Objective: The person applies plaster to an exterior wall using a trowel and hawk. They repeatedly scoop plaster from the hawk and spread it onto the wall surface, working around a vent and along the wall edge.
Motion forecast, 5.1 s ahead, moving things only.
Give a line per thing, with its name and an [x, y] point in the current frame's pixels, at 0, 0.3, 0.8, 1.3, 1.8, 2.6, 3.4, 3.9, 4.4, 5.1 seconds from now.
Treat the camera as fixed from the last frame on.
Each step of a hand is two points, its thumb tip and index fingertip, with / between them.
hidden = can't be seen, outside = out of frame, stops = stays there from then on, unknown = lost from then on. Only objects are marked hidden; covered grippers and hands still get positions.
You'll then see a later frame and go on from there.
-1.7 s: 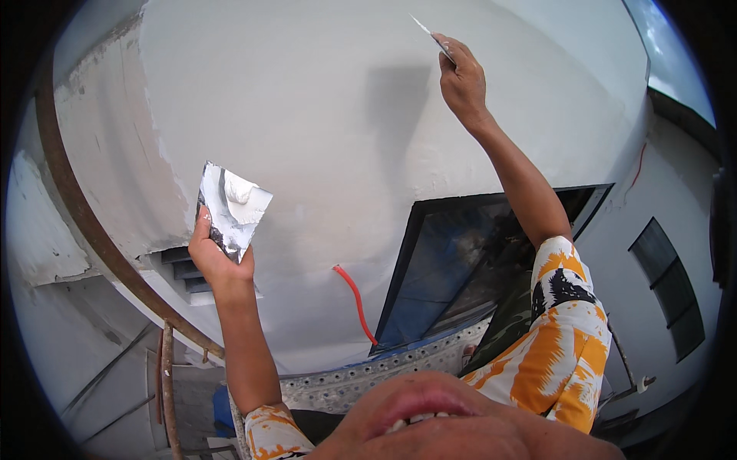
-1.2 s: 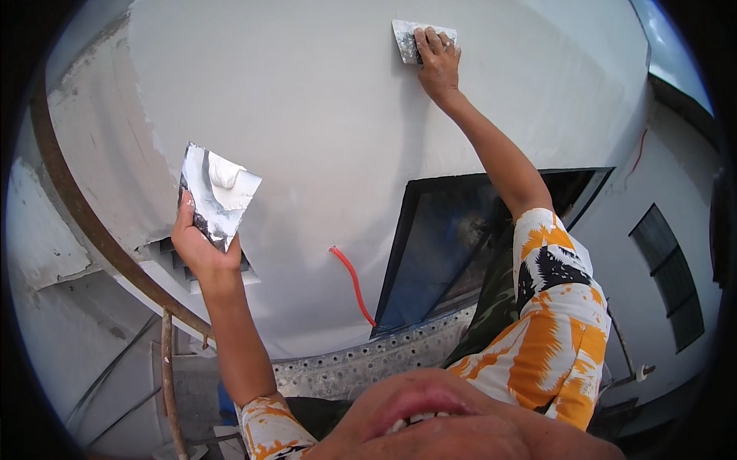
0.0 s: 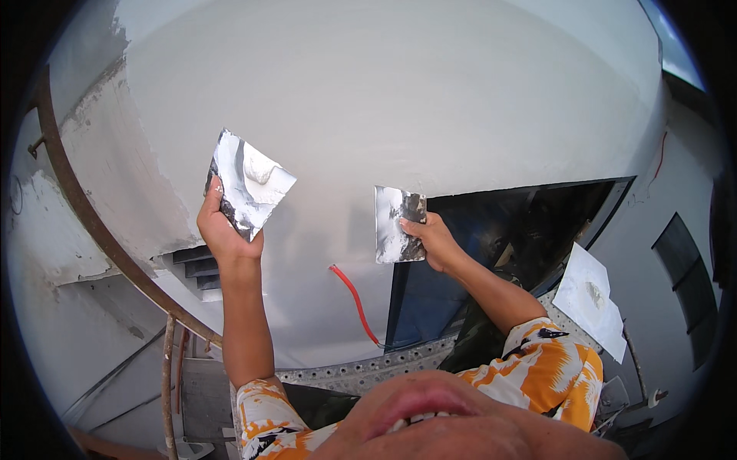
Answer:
wide metal plaster blade (hawk): [248, 184] [168, 182] [107, 238] [96, 259] [108, 245] [123, 237] [148, 214] [156, 206] [147, 213] [142, 211]
small metal plaster scraper: [400, 224] [384, 248] [364, 257] outside hidden hidden [288, 8] [306, 50] outside hidden
left hand: [211, 179]/[223, 162] [127, 206]/[137, 185] [78, 265]/[80, 239] [87, 270]/[76, 255] [87, 263]/[90, 241] [95, 254]/[99, 229] [128, 222]/[134, 203] [126, 214]/[135, 194] [122, 221]/[128, 200] [118, 229]/[123, 208]
right hand: [401, 222]/[395, 222] [386, 244]/[380, 242] [364, 245]/[360, 247] outside outside outside [315, 11]/[292, 4] [313, 59]/[288, 50] outside [407, 12]/[400, 2]

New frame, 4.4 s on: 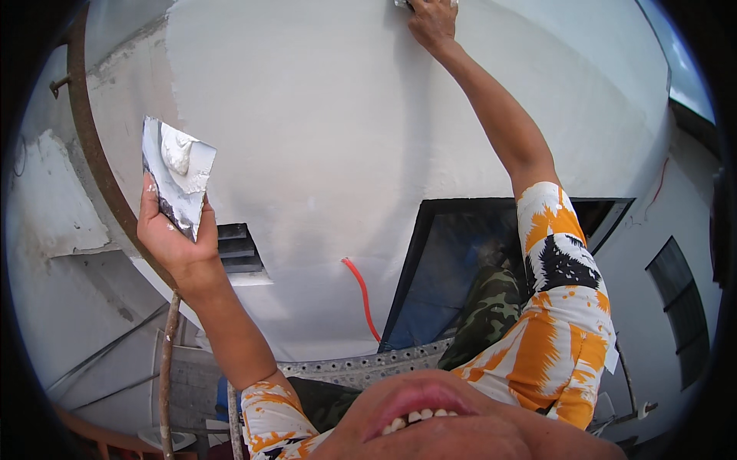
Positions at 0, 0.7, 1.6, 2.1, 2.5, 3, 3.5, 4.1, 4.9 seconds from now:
wide metal plaster blade (hawk): [177, 176] [171, 174] [293, 195] [344, 205] [342, 197] [494, 274] [461, 304] [431, 303] [427, 298]
small metal plaster scraper: [421, 3] hidden [509, 227] [543, 235] [449, 265] [466, 298] [477, 318] [601, 324] [592, 321]
right hand: [411, 0]/outside [452, 24]/[447, 14] [517, 219]/[513, 214] [550, 226]/[544, 222] [449, 255]/[445, 254] [489, 281]/[478, 281] [481, 309]/[475, 310] [601, 329]/[602, 324] [595, 326]/[593, 325]

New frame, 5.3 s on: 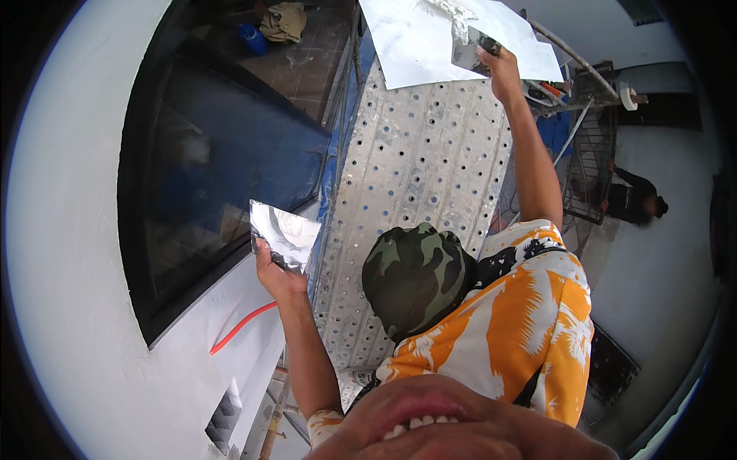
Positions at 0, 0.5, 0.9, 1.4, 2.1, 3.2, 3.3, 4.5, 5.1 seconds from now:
wide metal plaster blade (hawk): [283, 236] [295, 201] [292, 234] [253, 264] [210, 440] outside outside outside outside
small metal plaster scraper: [474, 48] [316, 183] [306, 183] [298, 233] [223, 453] [239, 454] [238, 452] outside outside
left hand: [261, 239]/[264, 220] [269, 208]/[274, 187] [258, 242]/[261, 224] [231, 279]/[228, 260] [205, 450]/[196, 439] outside outside outside outside
right hand: [474, 50]/[471, 43] [337, 198]/[309, 207] [331, 184]/[300, 193] [312, 228]/[288, 238] [238, 456]/[211, 451] outside/[233, 452] outside/[230, 452] outside outside

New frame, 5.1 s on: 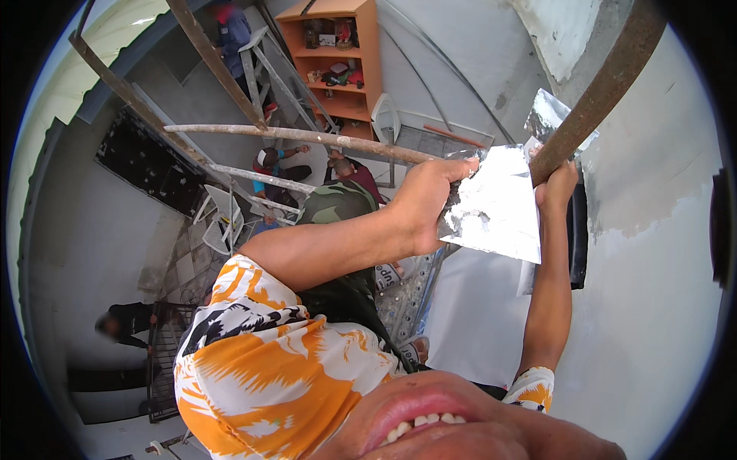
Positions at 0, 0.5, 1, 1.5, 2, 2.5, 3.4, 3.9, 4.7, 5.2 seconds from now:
wide metal plaster blade (hawk): [493, 205] [492, 229] [477, 185] [476, 179] [476, 179] [476, 178] [475, 172] [476, 177] [474, 169] [473, 170]
small metal plaster scraper: [556, 124] [634, 162] [597, 134] [606, 131] [600, 137] [588, 150] [578, 147] [582, 162] [579, 157] [584, 156]
left hand: [476, 159]/[492, 172] [496, 202]/[504, 210] [471, 171]/[481, 177] [467, 170]/[481, 175] [468, 169]/[481, 174] [469, 165]/[482, 174] [469, 160]/[482, 170] [467, 164]/[482, 173] [469, 156]/[480, 167] [468, 158]/[480, 168]
right hand: [555, 147]/[551, 144] [629, 154]/[624, 160] [603, 135]/[610, 140] [609, 137]/[613, 137] [609, 132]/[612, 135] [601, 137]/[608, 125] [585, 134]/[578, 122] [590, 149]/[586, 137] [586, 138]/[581, 127] [590, 136]/[587, 124]

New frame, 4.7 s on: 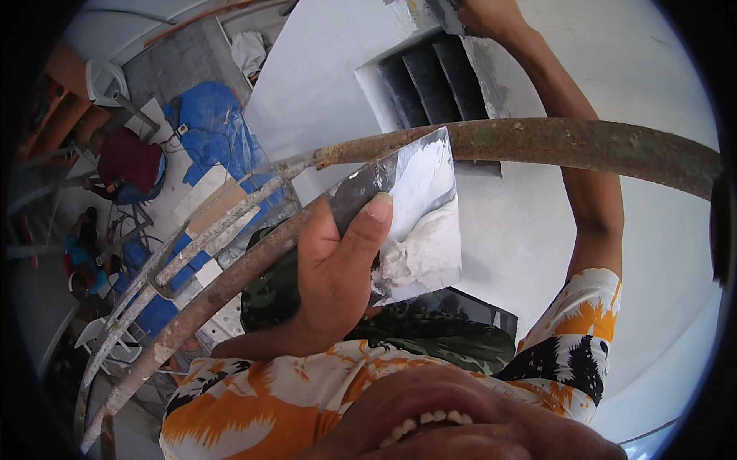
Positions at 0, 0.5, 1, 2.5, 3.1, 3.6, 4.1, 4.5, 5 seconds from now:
wide metal plaster blade (hawk): [403, 216] [395, 210] [396, 210] [217, 344] [225, 349] [203, 349] [202, 356] [199, 358] [189, 335]
small metal plaster scraper: [448, 14] [457, 12] [446, 27] [405, 45] [423, 116] [445, 90] [449, 82] [441, 63] [438, 85]
left hand: [378, 198]/[390, 184] [371, 195]/[383, 177] [371, 196]/[383, 174] [181, 405]/[151, 337] [190, 400]/[168, 332] [173, 402]/[137, 339] [176, 410]/[141, 347] [178, 413]/[134, 356] [160, 392]/[123, 333]
right hand: outside outside [468, 22]/[454, 1] [426, 59]/[435, 39] [426, 133]/[423, 116] [443, 102]/[439, 90] [444, 94]/[444, 84] [438, 73]/[438, 66] [435, 88]/[430, 80]

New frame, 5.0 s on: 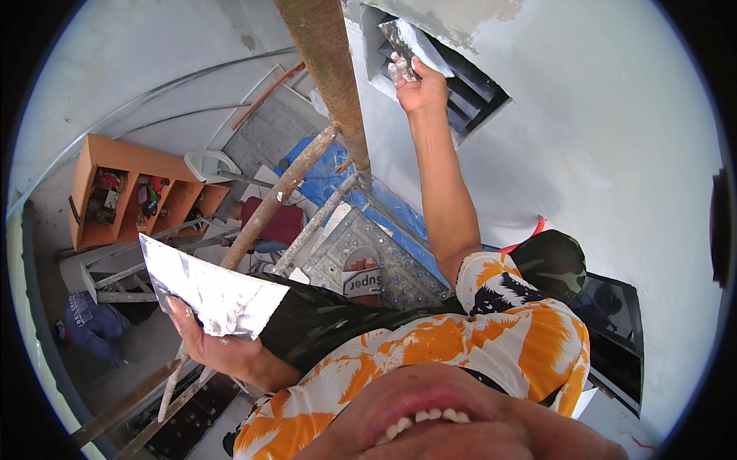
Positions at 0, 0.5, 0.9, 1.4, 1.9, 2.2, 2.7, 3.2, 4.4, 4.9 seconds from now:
wide metal plaster blade (hawk): [208, 290] [211, 290] [216, 285] [214, 290] [223, 282] [224, 280] [214, 277] [206, 278] [238, 280] [241, 275]
small metal plaster scraper: [415, 49] [394, 35] [397, 34] [440, 76] [465, 81] [440, 65] [409, 37] [405, 39] [462, 78] [435, 67]
left hand: [173, 310]/[169, 281] [175, 309]/[171, 277] [177, 304]/[175, 271] [177, 307]/[174, 273] [181, 300]/[179, 264] [183, 298]/[179, 266] [178, 297]/[174, 266] [177, 292]/[166, 270] [196, 310]/[186, 288] [194, 299]/[193, 270]
right hand: [411, 54]/[407, 50] [395, 42]/[394, 41] [388, 37]/[385, 35] [442, 86]/[436, 79] [463, 87]/[462, 79] [443, 80]/[441, 73] [413, 54]/[416, 43] [403, 53]/[416, 38] [465, 85]/[459, 77] [443, 78]/[437, 72]

